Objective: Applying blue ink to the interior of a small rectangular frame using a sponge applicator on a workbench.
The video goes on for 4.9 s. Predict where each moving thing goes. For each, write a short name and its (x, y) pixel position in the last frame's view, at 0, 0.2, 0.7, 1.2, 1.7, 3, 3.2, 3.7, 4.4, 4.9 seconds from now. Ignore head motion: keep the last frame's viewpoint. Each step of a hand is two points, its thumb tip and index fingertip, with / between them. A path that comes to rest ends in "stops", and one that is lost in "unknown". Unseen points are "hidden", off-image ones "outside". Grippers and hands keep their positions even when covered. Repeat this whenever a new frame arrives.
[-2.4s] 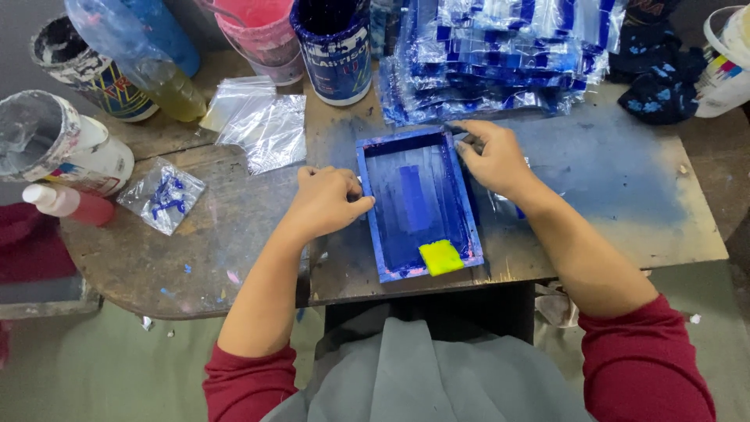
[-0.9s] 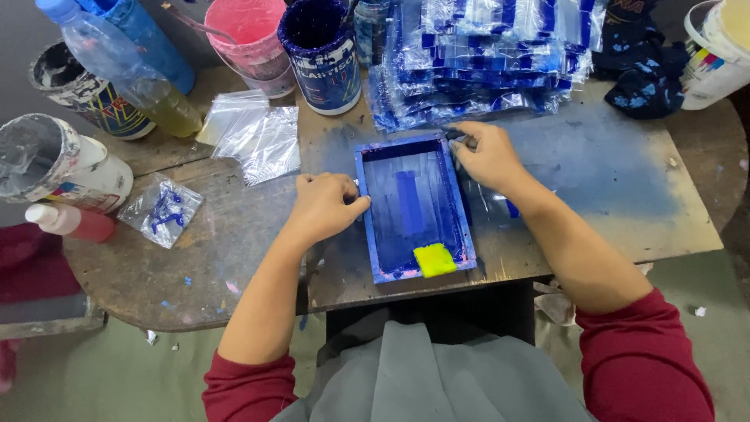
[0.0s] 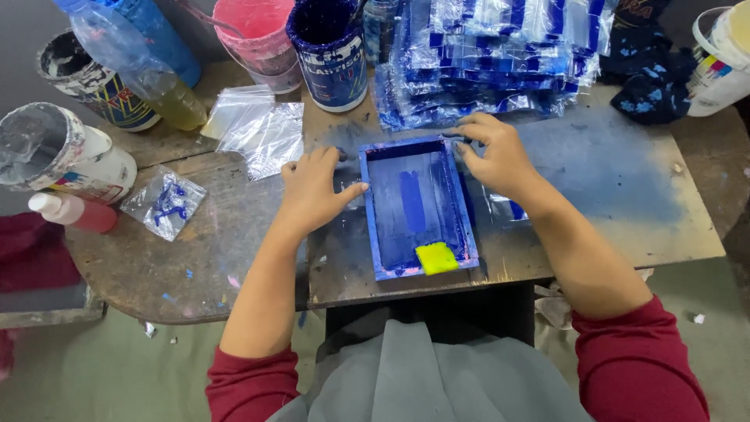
yellow sponge applicator: (437, 258) (437, 258) (437, 258) (432, 239) (417, 190) (429, 166) (438, 214) (418, 256) (417, 215) (422, 153)
left hand: (363, 185)/(342, 166) (373, 202)/(350, 164) (371, 206)/(351, 161) (375, 219)/(357, 169) (376, 221)/(357, 172) (382, 232)/(359, 168) stops
right hand: (459, 143)/(450, 132) (457, 151)/(449, 139) (451, 297)/(430, 260) (433, 246)/(431, 237) (429, 190)/(426, 193) (450, 168)/(437, 165) (460, 213)/(444, 212) (433, 263)/(421, 256) (425, 225)/(423, 222) (434, 154)/(431, 153)

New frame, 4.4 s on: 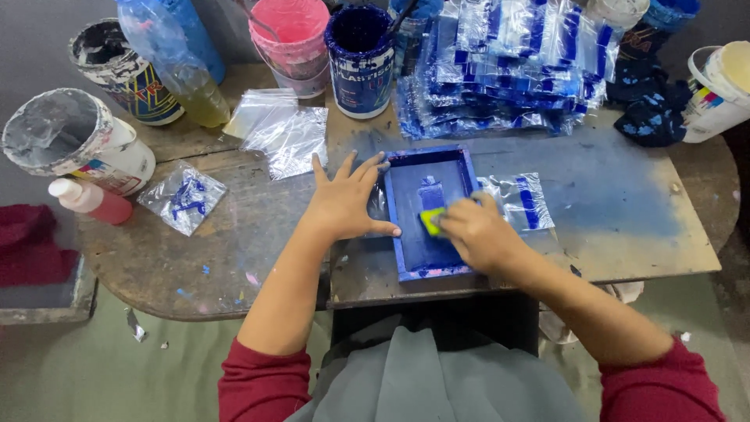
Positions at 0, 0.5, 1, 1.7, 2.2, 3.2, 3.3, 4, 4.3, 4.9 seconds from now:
yellow sponge applicator: (434, 220) (440, 162) (450, 243) (426, 190) (431, 235) (416, 269) (419, 259) (419, 233) (431, 253) (432, 213)
left hand: (404, 232)/(384, 168) (403, 234)/(381, 173) (405, 232)/(377, 177) (403, 231)/(376, 174) (403, 233)/(374, 179) (402, 239)/(377, 178) (402, 240)/(376, 177) (403, 241)/(379, 179) (402, 242)/(381, 175) (404, 241)/(374, 187)
right hand: (442, 230)/(440, 227) (451, 163)/(448, 162) (467, 241)/(450, 239) (439, 188)/(430, 191) (448, 235)/(439, 234) (433, 267)/(419, 268) (435, 253)/(420, 254) (437, 229)/(419, 236) (445, 251)/(431, 250) (448, 212)/(435, 212)

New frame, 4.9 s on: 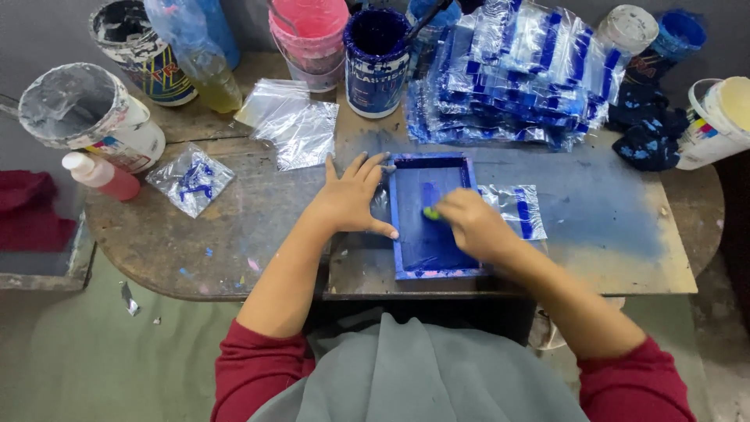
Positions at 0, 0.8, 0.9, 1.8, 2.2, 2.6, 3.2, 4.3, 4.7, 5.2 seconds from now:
yellow sponge applicator: (431, 213) (445, 160) (441, 168) (448, 163) (453, 214) (450, 253) (438, 193) (439, 172) (444, 236) (425, 162)
left hand: (403, 238)/(379, 184) (404, 238)/(377, 185) (405, 237)/(380, 181) (403, 238)/(382, 179) (402, 237)/(385, 175) (401, 237)/(384, 175) (402, 238)/(381, 178) (401, 236)/(388, 172) stops
right hand: (447, 214)/(434, 213) (461, 160)/(451, 160) (454, 169)/(445, 170) (464, 163)/(454, 165) (467, 215)/(454, 209) (456, 260)/(450, 251) (447, 199)/(442, 191) (450, 173)/(442, 174) (460, 237)/(444, 234) (436, 160)/(430, 163)

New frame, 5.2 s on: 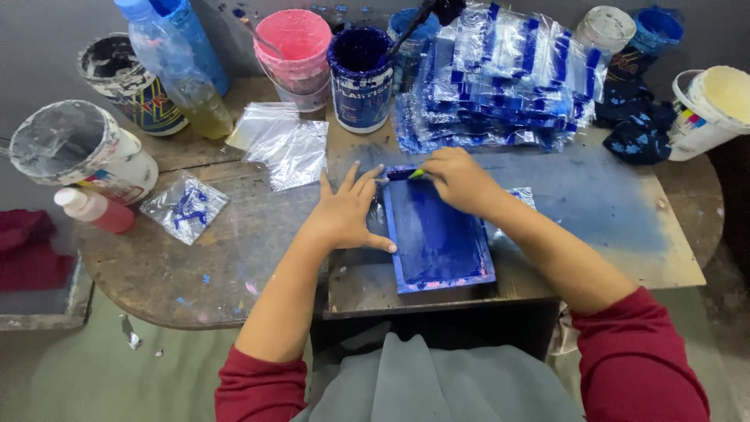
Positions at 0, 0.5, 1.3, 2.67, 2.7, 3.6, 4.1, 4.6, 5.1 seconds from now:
yellow sponge applicator: (417, 175) (431, 262) (405, 220) (441, 260) (440, 248) (447, 247) (445, 188) (452, 232) (422, 269)
left hand: (399, 251)/(380, 190) (399, 250)/(379, 189) (400, 251)/(382, 179) (400, 241)/(383, 183) (400, 237)/(382, 183) (399, 220)/(379, 178) stops
right hand: (429, 172)/(422, 175) (448, 261)/(434, 261) (418, 220)/(405, 219) (456, 253)/(444, 258) (455, 245)/(444, 251) (463, 246)/(446, 248) (458, 189)/(453, 189) (468, 232)/(453, 229) (431, 278)/(423, 267)

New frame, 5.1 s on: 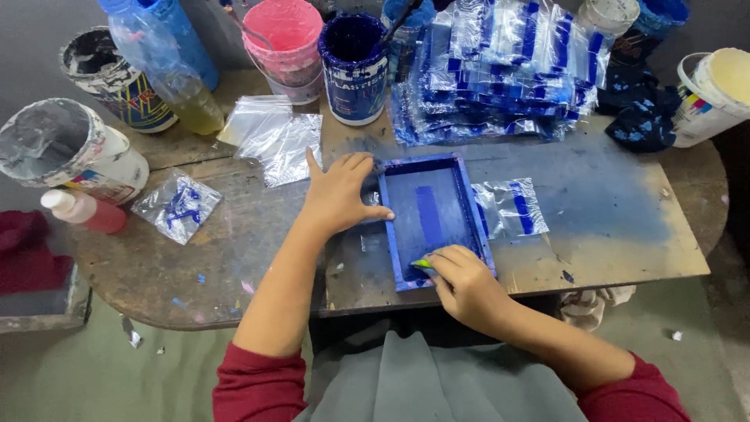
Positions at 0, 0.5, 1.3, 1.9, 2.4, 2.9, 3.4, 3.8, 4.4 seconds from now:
yellow sponge applicator: (422, 264) (418, 190) (444, 165) (441, 222) (425, 178) (432, 246) (404, 176) (405, 222) (421, 173)
left hand: (397, 214)/(375, 168) (396, 213)/(376, 172) (405, 249)/(384, 176) (405, 263)/(382, 182) stops
right hand: (431, 273)/(423, 262) (429, 194)/(426, 189) (453, 171)/(449, 166) (458, 225)/(443, 222) (436, 177)/(429, 178) (448, 246)/(433, 246) (414, 179)/(409, 180) (420, 222)/(408, 227) (435, 173)/(427, 173)

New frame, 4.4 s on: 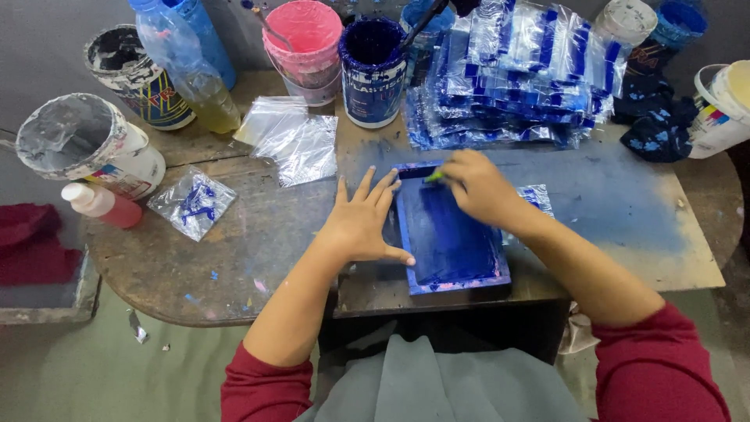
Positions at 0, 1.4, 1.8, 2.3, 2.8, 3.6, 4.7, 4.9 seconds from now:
yellow sponge applicator: (435, 177) (454, 201) (469, 269) (449, 172) (473, 265) (437, 261) (455, 184) (449, 175)
left hand: (417, 265)/(397, 186) (417, 262)/(394, 191) (416, 262)/(393, 190) (416, 263)/(395, 189) (416, 264)/(394, 193) (416, 263)/(390, 195) (414, 247)/(393, 176) (414, 247)/(399, 176)
right hand: (449, 178)/(440, 178) (464, 200)/(457, 197) (486, 268)/(471, 264) (461, 168)/(458, 169) (491, 270)/(481, 266) (445, 265)/(439, 253) (471, 190)/(463, 184) (462, 176)/(453, 173)

